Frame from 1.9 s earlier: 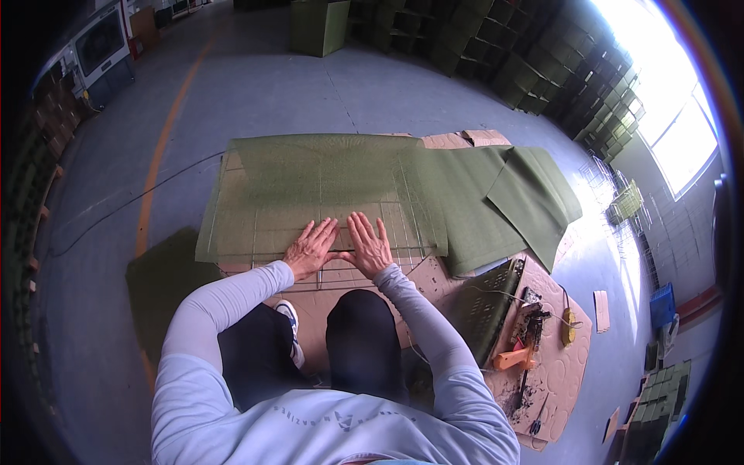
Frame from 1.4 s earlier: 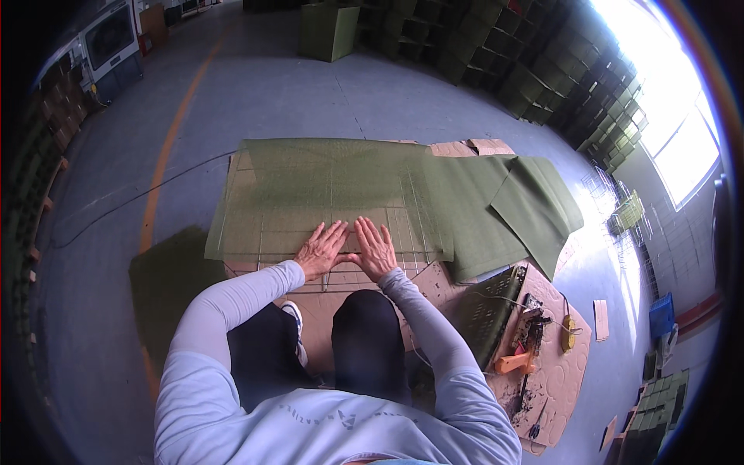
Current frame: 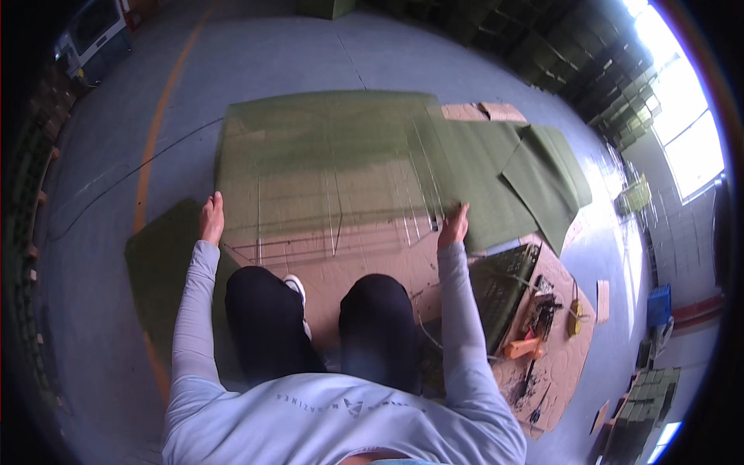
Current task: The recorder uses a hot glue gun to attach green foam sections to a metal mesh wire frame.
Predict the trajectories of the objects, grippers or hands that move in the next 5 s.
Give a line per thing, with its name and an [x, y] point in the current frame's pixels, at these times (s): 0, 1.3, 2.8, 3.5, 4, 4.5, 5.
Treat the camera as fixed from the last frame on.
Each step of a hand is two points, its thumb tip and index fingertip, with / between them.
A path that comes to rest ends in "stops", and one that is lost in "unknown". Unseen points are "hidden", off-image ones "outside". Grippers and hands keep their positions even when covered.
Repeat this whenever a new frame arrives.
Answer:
green mesh sheet: [331, 160] [335, 163] [330, 162] [325, 164] [318, 162] [314, 167] [301, 168]
orange hot glue gun: [536, 337] [536, 337] [537, 327] [630, 202] [358, 296] [312, 300] [285, 286]
left hand: [218, 192]/[214, 195] [235, 214]/[232, 212] [241, 232]/[240, 220] [247, 238]/[241, 233] [244, 241]/[238, 236] [237, 232]/[227, 206] [231, 213]/[239, 210]
right hand: [467, 204]/[454, 199] [433, 166]/[450, 153] [527, 323]/[526, 324] [617, 190]/[610, 167] [360, 304]/[353, 286] [315, 316]/[309, 305] [289, 299]/[285, 293]

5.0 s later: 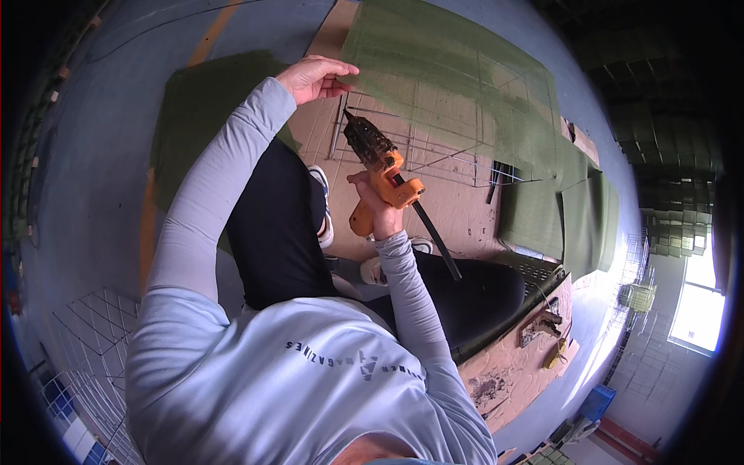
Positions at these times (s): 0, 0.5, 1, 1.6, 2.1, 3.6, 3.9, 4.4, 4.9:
orange hot glue gun: [381, 169] [381, 166] [380, 164] [389, 168] [397, 171] [398, 173] [407, 174] [422, 181] [432, 184]
right hand: [363, 186]/[359, 178] [364, 182]/[360, 177] [363, 181]/[359, 178] [370, 181]/[366, 179] [377, 184]/[378, 176] [377, 184]/[380, 177] [385, 185]/[387, 179] [399, 189]/[403, 181] [410, 190]/[413, 183]

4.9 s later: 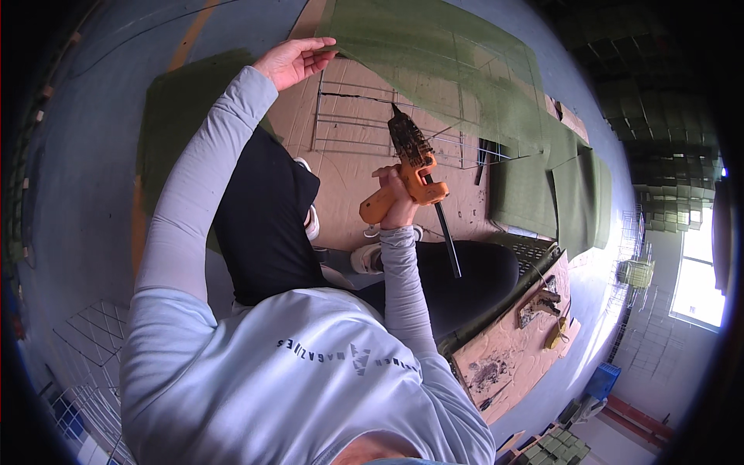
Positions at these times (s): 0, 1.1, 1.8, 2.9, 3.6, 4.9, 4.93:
orange hot glue gun: [414, 165] [391, 157] [388, 157] [399, 161] [416, 166] stops
right hand: [392, 174]/[396, 167] [368, 172]/[367, 170] [369, 169]/[370, 165] [379, 171]/[380, 168] [393, 172]/[389, 175] [382, 173]/[385, 169] [385, 174]/[388, 169]

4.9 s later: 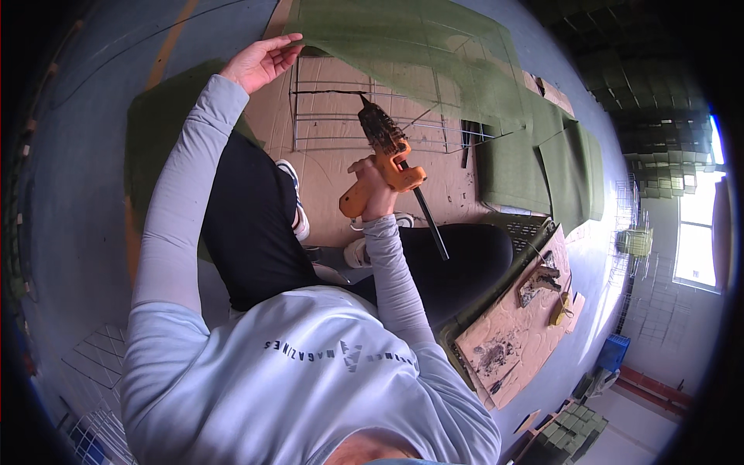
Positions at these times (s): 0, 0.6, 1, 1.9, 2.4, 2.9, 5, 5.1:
green mesh sheet: [413, 46] [417, 46] [430, 50] [432, 58] [430, 57] [432, 58] hidden [436, 62]
orange hot glue gun: [389, 152] [421, 158] [448, 162] [449, 159] [450, 159] [443, 157] [431, 152] [425, 154]
left hand: [286, 39]/[295, 37] [288, 35]/[298, 32] [296, 27]/[308, 23] [303, 19]/[311, 17] stops
right hand: [364, 165]/[367, 160] [399, 162]/[400, 156] [429, 160]/[424, 161] [429, 159]/[423, 159] [429, 159]/[423, 161] [422, 158]/[415, 161] [411, 158]/[407, 157] [404, 159]/[404, 155]

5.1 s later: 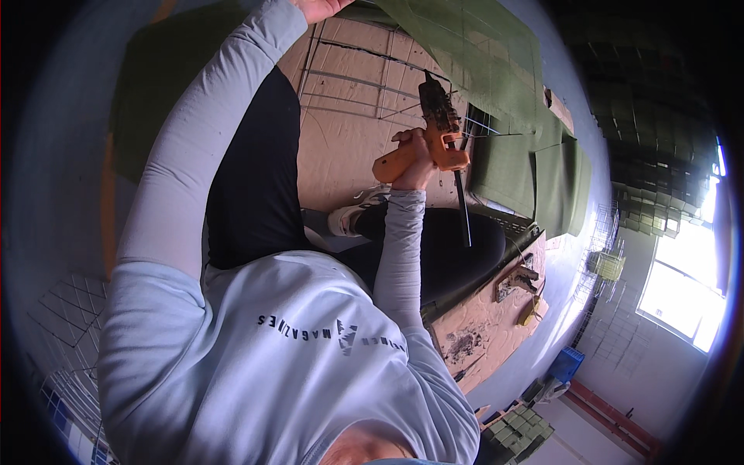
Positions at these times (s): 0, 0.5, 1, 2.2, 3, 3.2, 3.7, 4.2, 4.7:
orange hot glue gun: [439, 133] [440, 135] [438, 131] [423, 126] [427, 126] [435, 130] [406, 118] [386, 112] [381, 109]
right hand: [417, 133]/[418, 129] [419, 133]/[418, 132] [416, 132]/[415, 129] [399, 129]/[403, 125] [401, 129]/[405, 125] [410, 131]/[411, 128] [381, 126]/[384, 124] [361, 124]/[360, 121] [355, 121]/[356, 117]

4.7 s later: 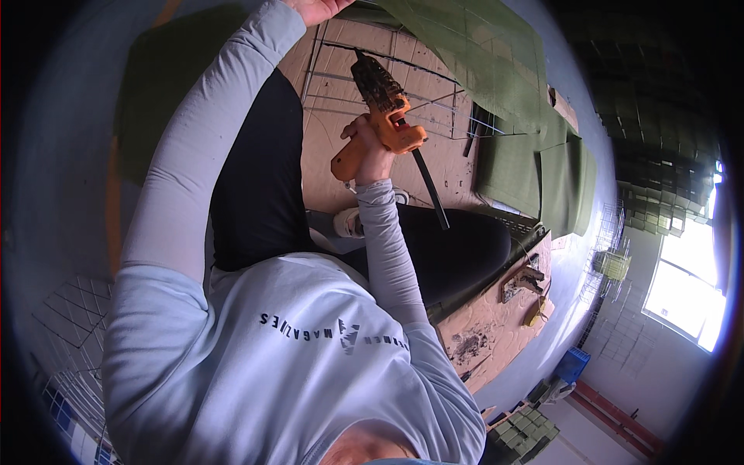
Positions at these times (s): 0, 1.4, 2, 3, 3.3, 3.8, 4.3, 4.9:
green mesh sheet: [479, 49] [476, 49] [482, 48] [441, 30] [441, 30] [447, 30] [441, 31] [438, 34]
orange hot glue gun: [386, 110] [364, 99] [365, 106] [446, 176] [448, 175] [453, 180] [453, 180] [446, 165]
left hand: outside outside outside [311, 29]/[302, 28] [312, 23]/[303, 23] [308, 20]/[300, 20] [305, 39]/[296, 37] [300, 43]/[292, 42]
right hand: [360, 122]/[361, 118] [340, 116]/[341, 113] [344, 125]/[344, 121] [428, 185]/[425, 167] [430, 183]/[426, 168] [436, 190]/[432, 174] [435, 190]/[429, 173] [441, 174]/[422, 157]

